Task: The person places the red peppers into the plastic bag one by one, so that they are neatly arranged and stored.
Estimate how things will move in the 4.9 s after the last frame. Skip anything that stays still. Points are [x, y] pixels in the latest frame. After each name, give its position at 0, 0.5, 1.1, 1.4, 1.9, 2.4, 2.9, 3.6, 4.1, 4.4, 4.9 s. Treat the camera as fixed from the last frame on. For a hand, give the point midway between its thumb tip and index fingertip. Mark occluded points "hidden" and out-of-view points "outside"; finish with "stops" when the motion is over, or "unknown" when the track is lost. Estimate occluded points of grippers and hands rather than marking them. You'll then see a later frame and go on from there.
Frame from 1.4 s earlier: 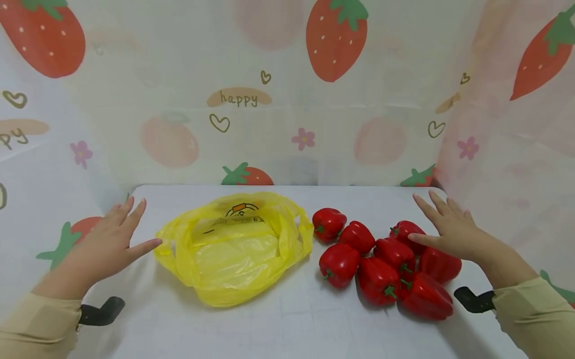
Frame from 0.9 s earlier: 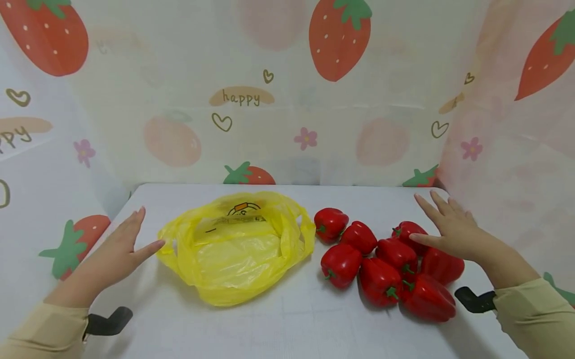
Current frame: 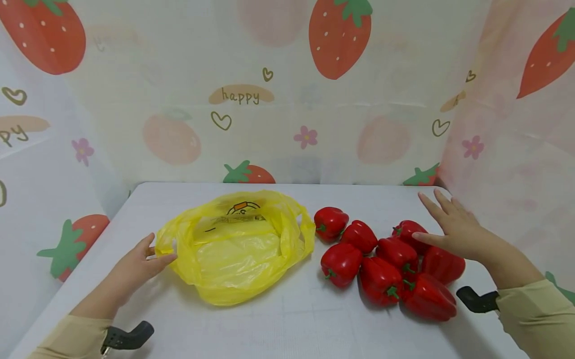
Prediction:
right hand: [403, 212] [403, 214] [405, 213] [408, 211] [420, 213] [432, 227] [431, 245] [428, 252] [434, 250] [437, 251] [440, 254]

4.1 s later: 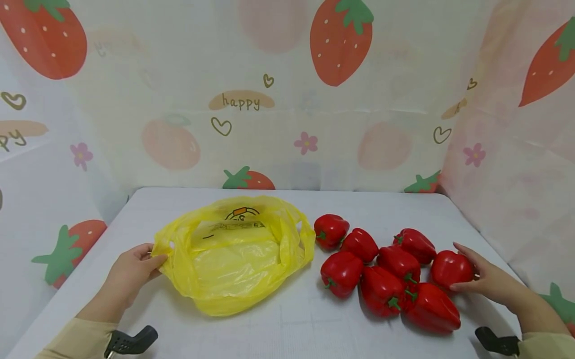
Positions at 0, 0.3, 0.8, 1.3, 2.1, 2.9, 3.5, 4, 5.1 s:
red bell pepper: [453, 270] [453, 271] [453, 270] [447, 271] [445, 273] [452, 269] [456, 241] [434, 222] [358, 202]
right hand: [436, 259] [439, 260] [442, 262] [441, 262] [436, 264] [444, 260] [449, 234] [429, 218] [357, 197]

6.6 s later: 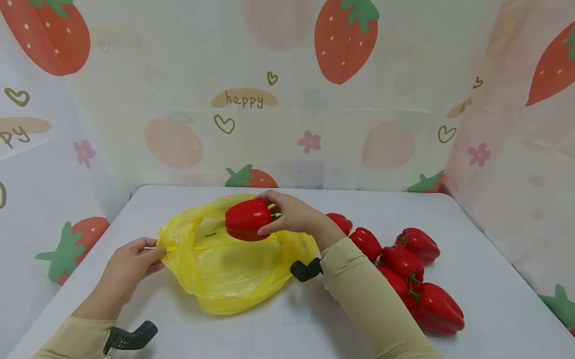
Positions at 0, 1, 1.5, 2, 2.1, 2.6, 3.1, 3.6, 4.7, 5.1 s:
red bell pepper: [248, 219] [224, 225] [222, 230] [218, 236] stops
right hand: [255, 214] [231, 219] [229, 223] [226, 227] [226, 227] [228, 227] [228, 227] [232, 226] [252, 202] [266, 195]

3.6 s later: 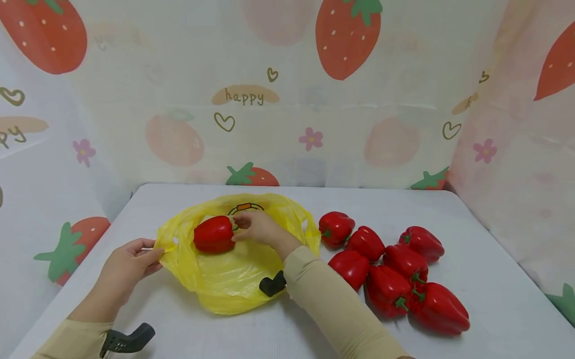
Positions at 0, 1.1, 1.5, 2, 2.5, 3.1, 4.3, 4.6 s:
right hand: [233, 225] [253, 201] [267, 194] [294, 185] [321, 185] [360, 189] [420, 237] [427, 252]

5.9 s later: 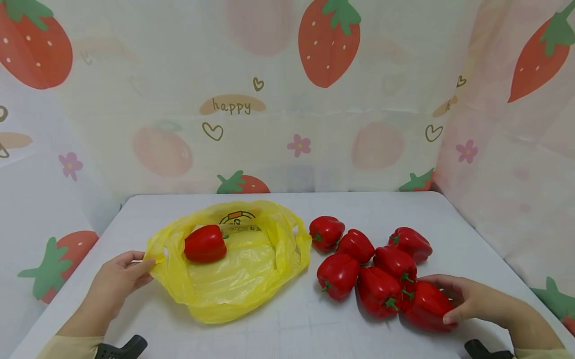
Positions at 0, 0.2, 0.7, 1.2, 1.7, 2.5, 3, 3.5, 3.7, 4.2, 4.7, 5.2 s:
red bell pepper: [429, 306] [428, 306] [430, 302] [431, 298] [434, 295] [436, 291] [440, 279] [435, 266] [430, 258] [411, 239] [390, 225] [354, 217]
right hand: [418, 290] [418, 291] [421, 287] [424, 285] [423, 281] [426, 277] [430, 267] [425, 254] [421, 246] [406, 230] [386, 220] [353, 210]

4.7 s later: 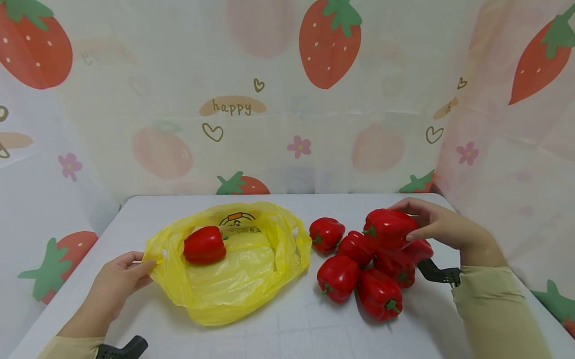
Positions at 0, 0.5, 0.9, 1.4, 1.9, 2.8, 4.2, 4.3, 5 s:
red bell pepper: [391, 228] [356, 219] [325, 216] [286, 220] [252, 229] [221, 244] [207, 261] [207, 262] [205, 266]
right hand: [387, 221] [353, 212] [324, 209] [287, 211] [255, 221] [227, 234] [214, 249] stops

